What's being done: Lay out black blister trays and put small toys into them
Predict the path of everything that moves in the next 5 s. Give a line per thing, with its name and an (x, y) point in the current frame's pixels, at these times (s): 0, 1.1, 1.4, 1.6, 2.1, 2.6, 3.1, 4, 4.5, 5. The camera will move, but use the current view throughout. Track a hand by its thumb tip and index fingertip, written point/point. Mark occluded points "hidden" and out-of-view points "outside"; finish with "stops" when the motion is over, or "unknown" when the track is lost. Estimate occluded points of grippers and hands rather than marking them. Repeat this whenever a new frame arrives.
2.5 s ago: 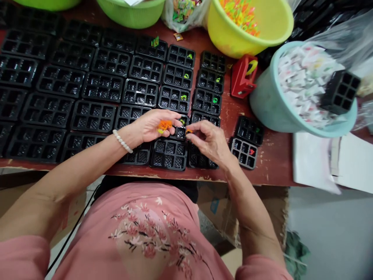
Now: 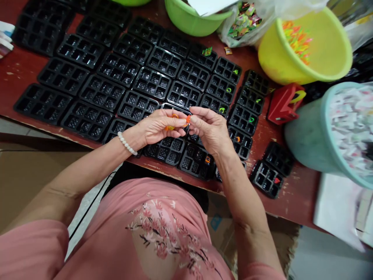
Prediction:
handful of colorful toy rings: (173, 124) (163, 118) (175, 126) (177, 126) (171, 110) (174, 111) (171, 91) (173, 79) (168, 81) (159, 68)
red spider toy ring: (188, 120) (178, 146) stops
left hand: (189, 123)/(187, 119) (169, 103)/(176, 107) (183, 109)/(190, 112) (187, 108)/(192, 115) (171, 92)/(185, 95) (182, 109)/(189, 100) (181, 86)/(186, 79) (173, 64)/(188, 67) (176, 77)/(187, 62) (165, 57)/(171, 52)
right hand: (190, 116)/(190, 111) (186, 116)/(187, 109) (178, 113)/(175, 102) (184, 108)/(182, 101) (191, 95)/(188, 94) (185, 98)/(187, 100) (205, 68)/(204, 67) (205, 54)/(204, 52) (174, 80)/(171, 82) (196, 36)/(194, 37)

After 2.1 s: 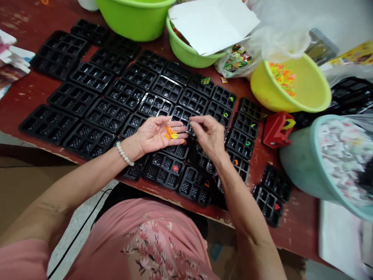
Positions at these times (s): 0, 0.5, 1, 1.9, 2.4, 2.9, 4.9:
handful of colorful toy rings: (171, 134) (174, 135) (172, 117) (174, 106) (169, 108) (162, 96) hidden
left hand: (172, 119)/(184, 121) (182, 134)/(189, 126) (181, 114)/(186, 107) (174, 93)/(188, 97) (176, 105)/(187, 93) (168, 87)/(173, 84) (147, 105)/(151, 97)
right hand: (190, 122)/(187, 120) (185, 125)/(187, 126) (203, 97)/(202, 95) (203, 86)/(202, 84) (175, 106)/(172, 108) (195, 69)/(194, 69) unknown

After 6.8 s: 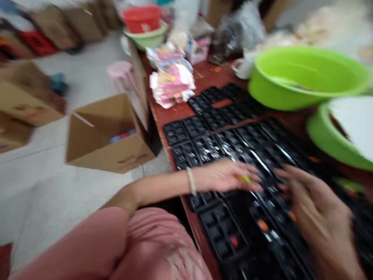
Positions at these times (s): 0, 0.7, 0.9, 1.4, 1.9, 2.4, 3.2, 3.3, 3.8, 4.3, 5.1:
handful of colorful toy rings: (245, 180) (218, 169) (222, 171) (227, 181) (212, 170) (220, 180) (209, 175) (208, 179) (177, 145) (193, 162) hidden
green toy ring: hidden hidden hidden hidden hidden (237, 180) (209, 200) stops
left hand: (252, 180)/(258, 173) (223, 160)/(233, 162) (226, 166)/(236, 167) (236, 175)/(247, 180) (225, 157)/(229, 167) (230, 171)/(236, 176) (213, 170)/(223, 168) (214, 176)/(225, 172) (182, 141)/(189, 136) (200, 153)/(204, 154) (205, 144)/(220, 149)
right hand: (287, 174)/(281, 168) (266, 178)/(265, 173) (260, 176)/(259, 171) (242, 177)/(237, 176) (243, 183)/(239, 181) (238, 181)/(232, 179) (216, 189)/(213, 181) (213, 185)/(209, 179) (195, 162)/(196, 164) (201, 154)/(198, 152) (201, 161)/(196, 158)

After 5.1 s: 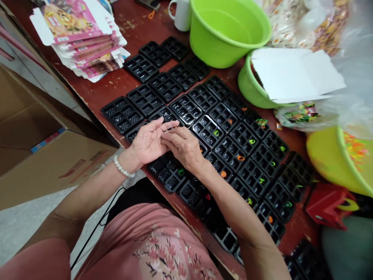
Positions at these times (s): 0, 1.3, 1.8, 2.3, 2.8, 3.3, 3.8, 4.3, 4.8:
handful of colorful toy rings: hidden hidden hidden hidden (215, 133) (195, 109) (191, 106) (193, 106) (188, 100)
left hand: (162, 118)/(179, 120) (178, 123)/(184, 116) (190, 129)/(196, 121) (239, 131)/(252, 135) (216, 121)/(218, 119) (200, 104)/(202, 98) (201, 96)/(198, 92) (200, 96)/(201, 95) (194, 91)/(195, 88)

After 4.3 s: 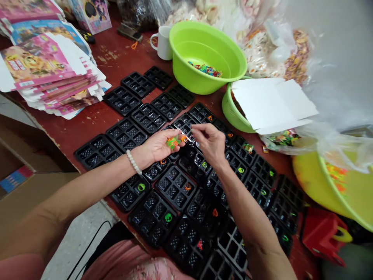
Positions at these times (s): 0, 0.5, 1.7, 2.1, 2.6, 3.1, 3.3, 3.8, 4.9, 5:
handful of colorful toy rings: (175, 142) (169, 135) (163, 139) (159, 137) (154, 127) (156, 128) (155, 128) (151, 127) stops
left hand: (181, 131)/(182, 132) (175, 125)/(175, 124) (167, 133)/(172, 128) (167, 130)/(172, 126) (159, 120)/(162, 115) (158, 120)/(169, 114) (160, 121)/(170, 115) (154, 119)/(160, 115) (156, 121)/(158, 114) (160, 118)/(160, 113)
right hand: (192, 128)/(190, 127) (185, 134)/(183, 132) (199, 130)/(197, 130) (168, 136)/(164, 135) (195, 94)/(195, 93) (162, 123)/(157, 121) (164, 119)/(162, 120) (180, 101)/(177, 103) (184, 103)/(182, 105) (183, 101)/(182, 104)

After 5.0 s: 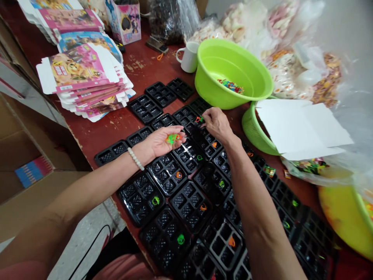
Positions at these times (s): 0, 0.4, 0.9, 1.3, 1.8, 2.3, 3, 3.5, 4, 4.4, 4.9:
handful of colorful toy rings: (173, 138) (179, 134) (170, 137) (169, 139) (152, 136) (150, 141) (122, 141) (122, 142) (126, 148) (97, 140) (115, 144)
green toy ring: (202, 120) (191, 127) (196, 121) stops
red toy ring: (198, 120) (185, 123) (178, 124) hidden hidden hidden (173, 132) stops
left hand: (181, 131)/(182, 127) (186, 124)/(186, 126) (182, 128)/(179, 129) (179, 130)/(180, 129) (155, 132)/(161, 122) (157, 133)/(166, 125) (130, 135)/(132, 123) (125, 135)/(132, 124) (128, 139)/(140, 131) (97, 131)/(110, 120) (119, 133)/(130, 123)
right hand: (204, 116)/(202, 118) (196, 120)/(194, 123) (203, 117)/(198, 118) (182, 123)/(181, 123) (170, 130)/(170, 126) (161, 134)/(158, 133) (160, 160)/(155, 161) (162, 145)/(158, 145) (139, 141)/(134, 141) (133, 155)/(128, 157) (121, 140)/(119, 139)

